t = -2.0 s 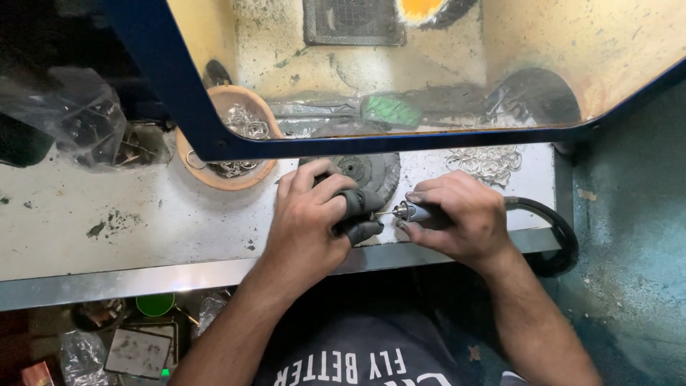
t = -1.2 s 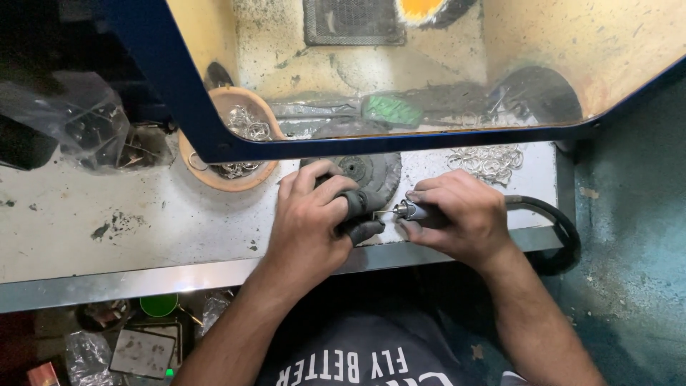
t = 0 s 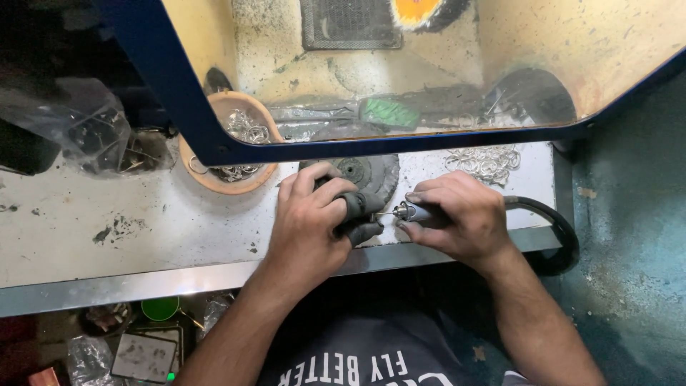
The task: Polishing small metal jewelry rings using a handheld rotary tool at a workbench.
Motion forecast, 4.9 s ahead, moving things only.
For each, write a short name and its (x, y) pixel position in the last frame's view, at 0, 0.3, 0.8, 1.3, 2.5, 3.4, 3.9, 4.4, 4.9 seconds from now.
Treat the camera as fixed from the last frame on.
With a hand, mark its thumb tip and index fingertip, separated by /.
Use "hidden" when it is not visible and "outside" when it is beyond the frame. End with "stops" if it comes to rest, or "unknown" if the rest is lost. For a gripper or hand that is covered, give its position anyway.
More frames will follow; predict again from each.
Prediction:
gray rotary tool handpiece: (422, 213) (421, 212) (422, 214) (420, 215) (528, 233) (520, 132) (543, 114) (532, 118) (522, 120)
left hand: (379, 231)/(354, 214) (380, 232)/(354, 214) (380, 232)/(355, 216) (378, 232)/(366, 209) (200, 205)/(192, 179) (338, 210)/(350, 202) (327, 195)/(348, 196) (346, 199)/(344, 210) (338, 201)/(365, 185)
right hand: (398, 225)/(413, 198) (395, 220)/(411, 196) (397, 223)/(411, 199) (397, 225)/(411, 200) (487, 227)/(524, 202) (493, 131)/(511, 109) (502, 117)/(507, 95) (497, 125)/(497, 102) (506, 136)/(518, 101)

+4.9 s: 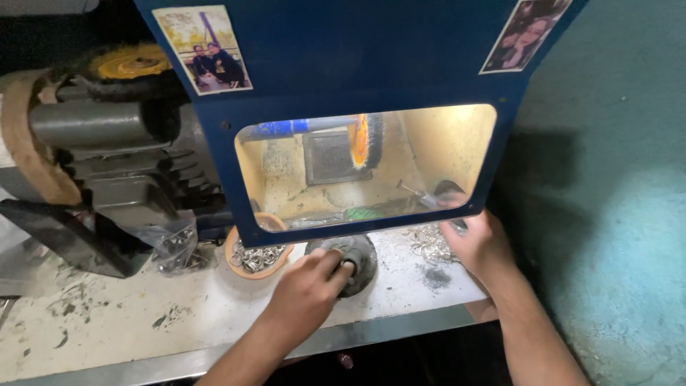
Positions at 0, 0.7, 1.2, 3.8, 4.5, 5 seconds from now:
black smartphone: (77, 239) (77, 239) (77, 239) (62, 235) (68, 237) (72, 239)
left hand: (331, 277)/(347, 262) (348, 306)/(346, 272) (351, 306)/(345, 273) (105, 249)/outside (110, 248)/outside (117, 248)/outside
right hand: (441, 222)/(440, 200) (464, 239)/(461, 227) (449, 248)/(442, 234) (578, 311)/(555, 295) (431, 312)/(453, 288) (456, 286)/(460, 270)

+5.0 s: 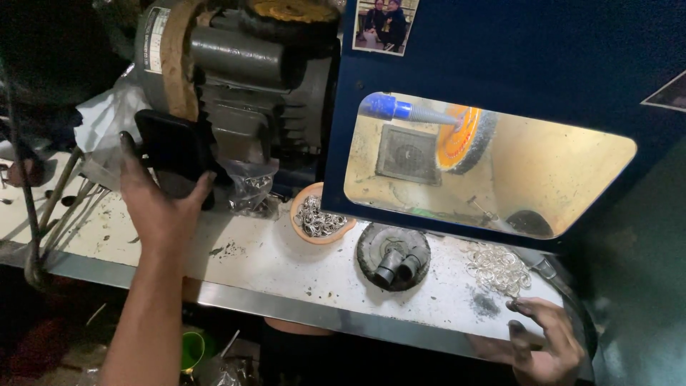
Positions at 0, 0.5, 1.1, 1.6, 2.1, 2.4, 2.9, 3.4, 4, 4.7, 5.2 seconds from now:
black smartphone: (176, 154) (185, 155) (185, 156) (187, 166) (187, 166) (187, 166) (187, 166) (187, 166) (187, 166) hidden hidden
left hand: (209, 175)/(119, 135) (218, 178)/(140, 139) (219, 180)/(142, 143) (226, 254)/(208, 236) (377, 278)/(409, 241) (384, 280)/(408, 260) (381, 310)/(411, 259) (406, 294)/(422, 279) (416, 356)/(432, 306) (396, 316)/(402, 268) (398, 313)/(405, 275)
right hand: (513, 320)/(519, 306) (495, 331)/(520, 301) (511, 321)/(519, 303) (518, 318)/(521, 310) (493, 320)/(495, 311) (445, 322)/(452, 301) (459, 312)/(468, 293) (429, 299)/(426, 277) (415, 321)/(411, 295) (511, 294)/(523, 269) (542, 286)/(538, 272)

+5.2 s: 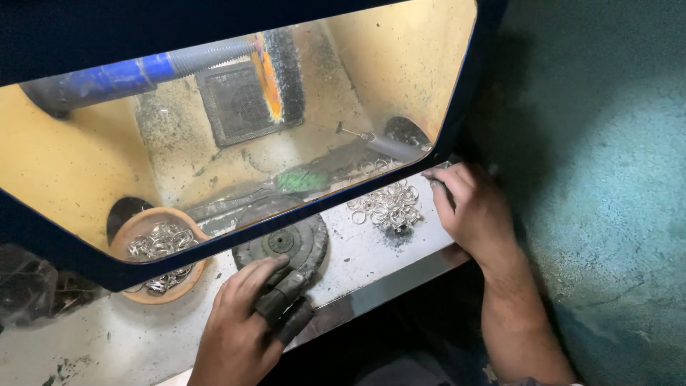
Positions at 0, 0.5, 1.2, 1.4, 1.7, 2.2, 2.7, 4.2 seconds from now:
right hand: (438, 187)/(430, 173) (439, 179)/(434, 157) (442, 176)/(435, 158) (439, 178)/(430, 152) (432, 174)/(413, 137) (435, 178)/(422, 145) (433, 169)/(429, 145) (388, 221)/(386, 190)

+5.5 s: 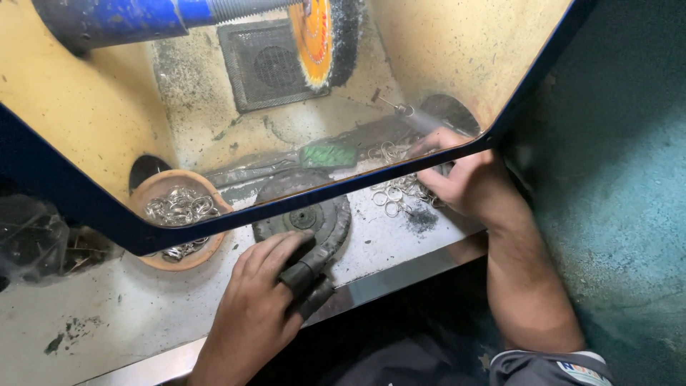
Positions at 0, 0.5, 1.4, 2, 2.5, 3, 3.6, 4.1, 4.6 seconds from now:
small silver ring: hidden hidden hidden (312, 240) (320, 250) stops
left hand: (317, 294)/(313, 242) (328, 293)/(314, 240) (325, 290)/(310, 236) (301, 287)/(288, 235) (315, 285)/(302, 235) (315, 269)/(302, 251) (307, 269)/(308, 241) (315, 265)/(316, 219) (319, 270)/(310, 213)
right hand: (423, 164)/(417, 155) (425, 165)/(420, 159) (429, 190)/(440, 165) (325, 252)/(310, 229) (347, 269)/(333, 259) (362, 264)/(343, 258) (357, 268)/(340, 260) (318, 267)/(320, 250) (326, 255)/(325, 245)

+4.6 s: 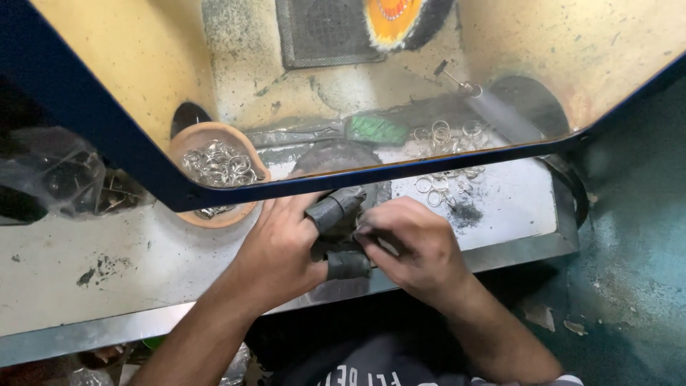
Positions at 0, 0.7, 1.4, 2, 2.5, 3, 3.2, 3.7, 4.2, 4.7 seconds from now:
gray rotary tool handpiece: (507, 120) (507, 120) (507, 120) (507, 120) (507, 120) (507, 120) (507, 120) (507, 120) (508, 115) (542, 154)
pile of silver rings: (449, 172) (449, 172) (442, 168) (431, 185) (424, 186) (461, 177) (461, 179) (456, 172) (475, 171) (475, 171)
left hand: (349, 252)/(350, 191) (366, 248)/(362, 212) (366, 251)/(345, 223) (366, 253)/(359, 220) (368, 252)/(360, 221) (369, 253)/(359, 220) (369, 253)/(358, 220) (372, 252)/(363, 221) (373, 259)/(366, 224) (374, 261)/(362, 225)
right hand: (361, 238)/(363, 229) (398, 246)/(370, 235) (419, 205)/(447, 137) (413, 210)/(425, 151) (401, 206)/(403, 172) (453, 171)/(465, 144) (436, 221)/(450, 176) (433, 173)/(439, 147) (493, 133)/(498, 87) (540, 178)/(564, 154)

